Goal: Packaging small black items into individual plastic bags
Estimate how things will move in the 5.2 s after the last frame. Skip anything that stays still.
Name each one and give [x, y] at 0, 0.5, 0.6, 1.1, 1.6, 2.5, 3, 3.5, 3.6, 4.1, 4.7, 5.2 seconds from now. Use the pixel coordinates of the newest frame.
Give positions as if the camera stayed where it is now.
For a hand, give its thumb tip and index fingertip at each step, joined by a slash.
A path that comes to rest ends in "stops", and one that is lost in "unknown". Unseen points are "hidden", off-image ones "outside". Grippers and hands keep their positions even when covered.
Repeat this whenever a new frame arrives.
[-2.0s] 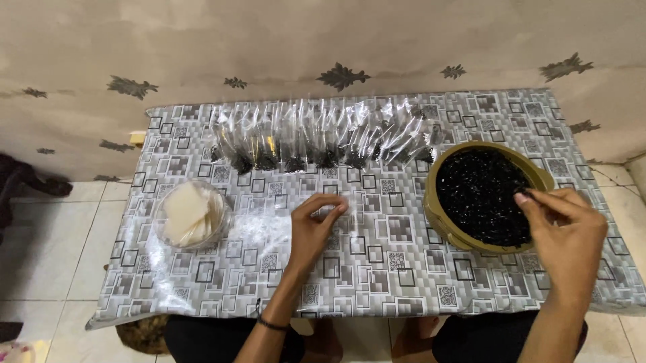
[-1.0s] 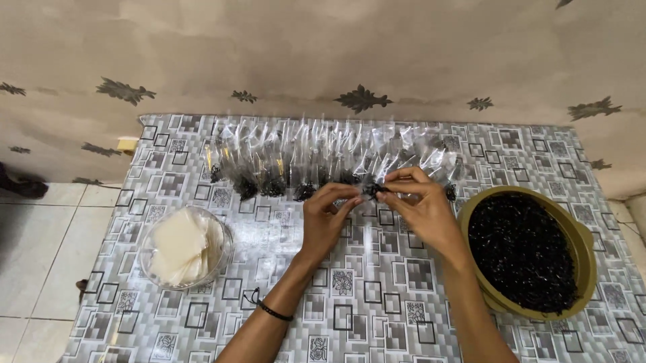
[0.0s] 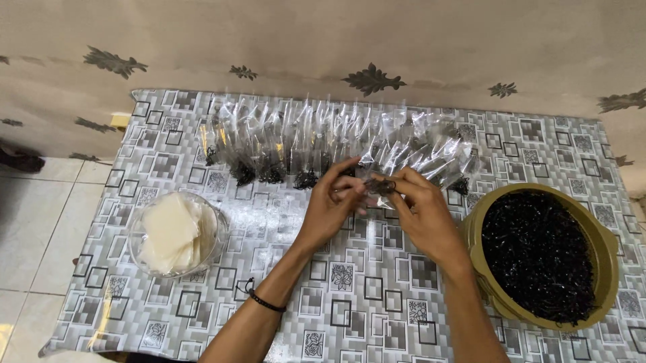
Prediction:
pinch of small black items: [382, 187] [374, 189] [374, 188] [371, 185] [364, 186] [364, 188] [371, 191] [371, 188] [372, 193] [375, 188] [376, 189] [372, 192]
right hand: [389, 195]/[371, 189] [385, 196]/[381, 182] [389, 192]/[383, 179] [398, 178]/[375, 177] [387, 175]/[374, 188] [393, 189]/[368, 184] [397, 192]/[372, 187] [403, 187]/[373, 182] [400, 186]/[367, 182] [406, 189]/[375, 182] [410, 186]/[371, 183] [411, 191]/[384, 186]

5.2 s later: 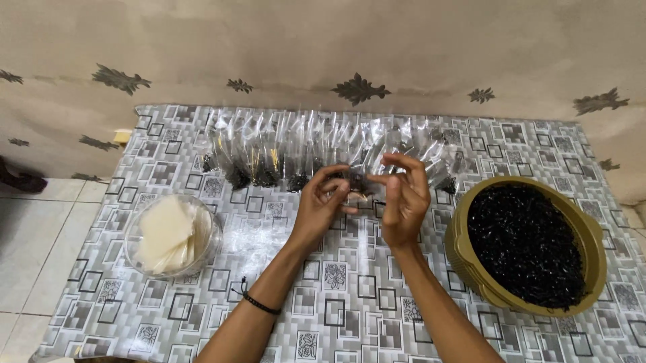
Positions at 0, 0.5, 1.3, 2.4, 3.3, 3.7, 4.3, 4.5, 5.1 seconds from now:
pinch of small black items: hidden hidden hidden hidden [511, 177] [379, 182] hidden hidden hidden
right hand: [391, 177]/[367, 177] [400, 184]/[371, 185] [391, 172]/[361, 184] [495, 235]/[509, 212] [501, 187]/[502, 186] [386, 190]/[379, 187] [390, 185]/[386, 174] [392, 192]/[387, 186] [382, 199]/[379, 199]

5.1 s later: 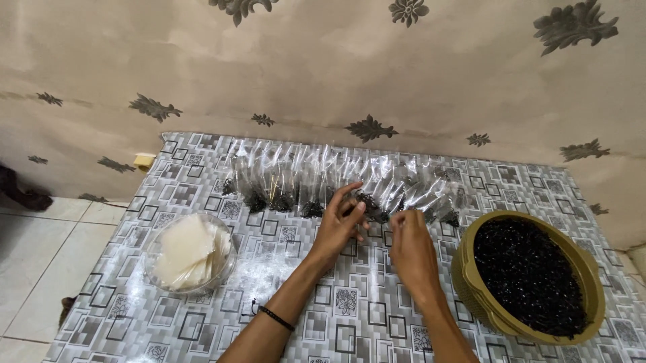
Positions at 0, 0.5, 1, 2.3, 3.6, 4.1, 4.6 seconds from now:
small clear plastic bag: [378, 207] [380, 206] [379, 205] [380, 212] [415, 203] stops
left hand: [361, 204]/[360, 183] [365, 210]/[366, 185] [364, 209]/[367, 187] [370, 211]/[372, 198] [367, 244]/[387, 234] [362, 240]/[377, 213] [191, 305]/[187, 266]
right hand: [396, 226]/[394, 226] [404, 209]/[398, 205] [402, 206]/[391, 205] [419, 210]/[387, 212] [413, 209]/[424, 200] [426, 198]/[433, 192] [423, 197]/[418, 191]

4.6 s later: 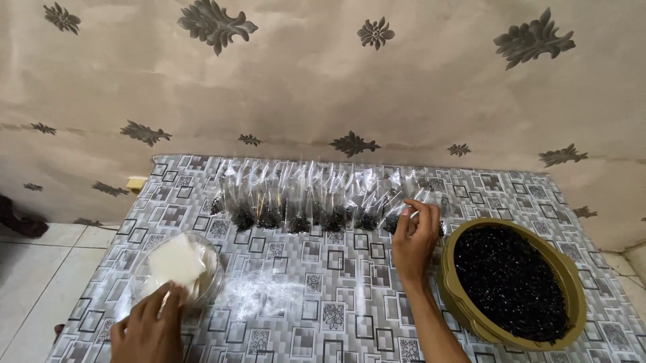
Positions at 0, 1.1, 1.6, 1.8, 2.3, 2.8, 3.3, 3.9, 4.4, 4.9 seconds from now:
small clear plastic bag: hidden [345, 230] [356, 219] [358, 219] [353, 221] [359, 224] [358, 227] [360, 229] [364, 226] [362, 222]
left hand: [181, 327]/[177, 287] [329, 239]/[330, 235] [339, 222]/[337, 206] [349, 229]/[348, 206] [343, 221]/[334, 192] [354, 233]/[356, 209] [354, 235]/[349, 217] [352, 228]/[350, 206] [359, 233]/[362, 215] [349, 224]/[355, 209]
right hand: [407, 209]/[402, 203] [378, 234]/[362, 219] [378, 220]/[375, 219] [375, 221]/[368, 218] [366, 222]/[365, 219] [369, 223]/[362, 227] [372, 221]/[367, 226] [376, 220]/[368, 230] [375, 221]/[375, 237] [371, 226]/[379, 219]

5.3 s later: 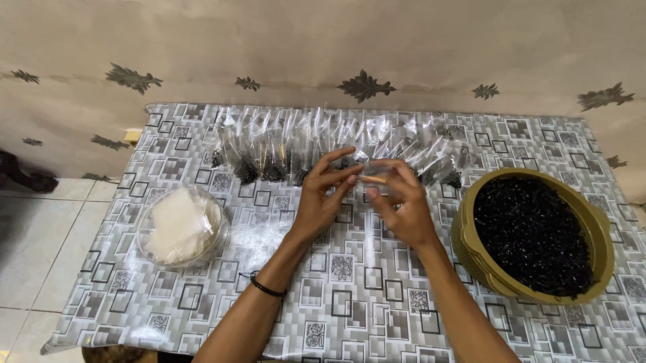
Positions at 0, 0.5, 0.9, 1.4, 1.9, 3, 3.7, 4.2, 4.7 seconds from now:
small clear plastic bag: [369, 173] [374, 180] [372, 184] [369, 181] [368, 192] [366, 181] [369, 182] [372, 188] [374, 192]
pinch of small black items: hidden hidden hidden hidden hidden hidden [554, 197] [378, 176] [374, 187]
left hand: [356, 175]/[364, 161] [367, 190]/[374, 166] [366, 187]/[370, 175] [359, 178]/[363, 171] [371, 194]/[374, 179] [358, 183]/[364, 176] [361, 187]/[365, 176] [365, 188]/[369, 184] [368, 191]/[373, 191]
right hand: [366, 188]/[363, 178] [362, 200]/[360, 180] [356, 205]/[356, 188] [358, 202]/[357, 186] [367, 196]/[359, 192] [512, 244]/[516, 222] [562, 200]/[564, 193] [388, 183]/[387, 174] [385, 196]/[380, 179]

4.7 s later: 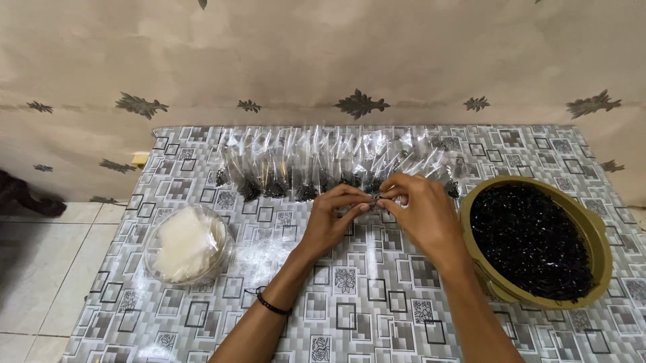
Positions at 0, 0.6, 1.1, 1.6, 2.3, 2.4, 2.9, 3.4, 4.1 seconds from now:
left hand: [369, 205]/[374, 205] [367, 203]/[373, 200] [369, 204]/[375, 202] [368, 202]/[374, 200] [364, 199]/[372, 195] [363, 199]/[371, 196] [362, 200]/[371, 201] [362, 199]/[374, 204] [375, 220]/[375, 201]
right hand: [386, 210]/[380, 193] [397, 203]/[401, 194] unknown

